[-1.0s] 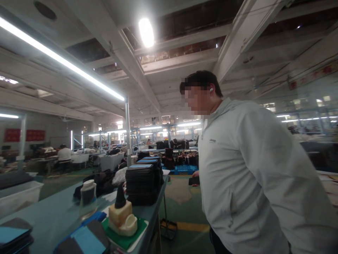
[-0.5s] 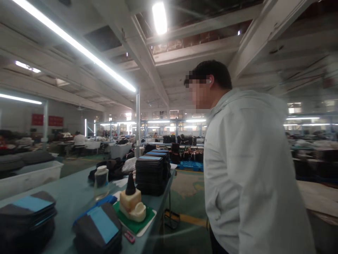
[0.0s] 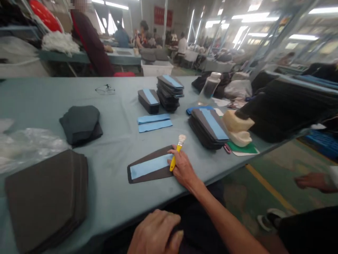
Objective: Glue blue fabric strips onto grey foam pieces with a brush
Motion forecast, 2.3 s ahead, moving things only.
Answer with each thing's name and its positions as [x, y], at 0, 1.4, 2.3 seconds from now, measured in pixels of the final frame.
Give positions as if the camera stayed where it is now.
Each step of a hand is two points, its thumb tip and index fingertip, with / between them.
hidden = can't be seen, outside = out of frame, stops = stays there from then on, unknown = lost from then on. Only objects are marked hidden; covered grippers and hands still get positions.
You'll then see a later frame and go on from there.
yellow-handled glue brush: [177, 152] [178, 147] [188, 149]
right hand: [171, 161]/[168, 153] [168, 156]/[164, 151] [175, 161]/[176, 152]

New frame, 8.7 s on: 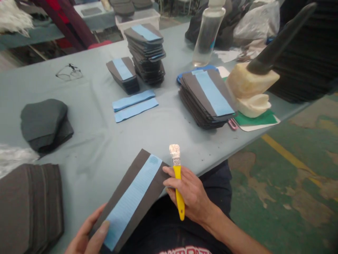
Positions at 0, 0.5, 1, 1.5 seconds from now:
yellow-handled glue brush: [177, 178] [177, 169] [193, 162] [185, 159]
grey foam piece with blue strip: [133, 201] [148, 175] [183, 123] [210, 83]
right hand: [170, 184]/[165, 185] [167, 181]/[165, 180] [186, 172]/[183, 175] [182, 173]/[174, 162]

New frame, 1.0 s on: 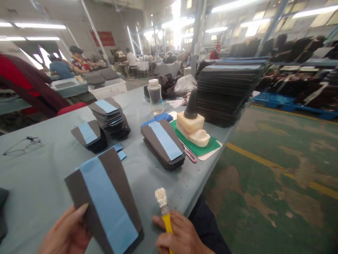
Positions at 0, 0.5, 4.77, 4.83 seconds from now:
yellow-handled glue brush: [167, 219] [162, 217] [223, 151] [222, 153]
grey foam piece with blue strip: [145, 181] [162, 136] [164, 138] [164, 138]
right hand: [160, 239]/[159, 245] [158, 242]/[151, 225] [229, 130]/[228, 146] [228, 132]/[228, 148]

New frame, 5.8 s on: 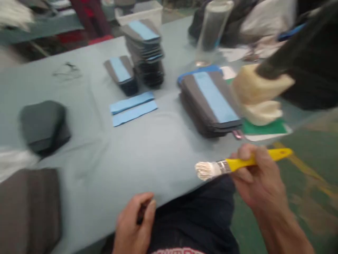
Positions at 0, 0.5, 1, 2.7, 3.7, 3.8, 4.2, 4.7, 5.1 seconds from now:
yellow-handled glue brush: [240, 163] [96, 202] [78, 218] hidden [180, 212] [179, 208] [175, 206] [30, 243] outside
left hand: [152, 208]/[154, 207] outside outside [110, 237]/[110, 253] [143, 227]/[143, 240] [140, 228]/[142, 240] [128, 235]/outside outside outside/[5, 246]
right hand: [261, 145]/[241, 160] [84, 182]/[107, 191] [58, 202]/[93, 204] unknown

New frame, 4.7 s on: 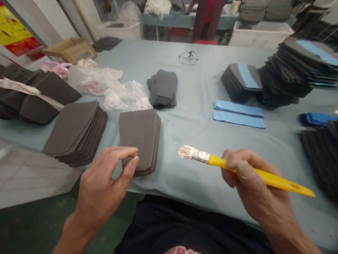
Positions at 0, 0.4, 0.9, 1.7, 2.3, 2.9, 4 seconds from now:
yellow-handled glue brush: [232, 167] [189, 147] [170, 150] [172, 123] [169, 109] [162, 132] [162, 149]
left hand: [134, 161]/[138, 155] [134, 149]/[142, 145] [130, 151]/[141, 147] [129, 151]/[140, 147] [129, 152]/[141, 147] stops
right hand: [233, 157]/[224, 170] [186, 135]/[186, 147] [161, 141]/[167, 154] [164, 118]/[167, 125] [158, 103]/[163, 115] [150, 128]/[157, 139] [149, 145]/[158, 158]

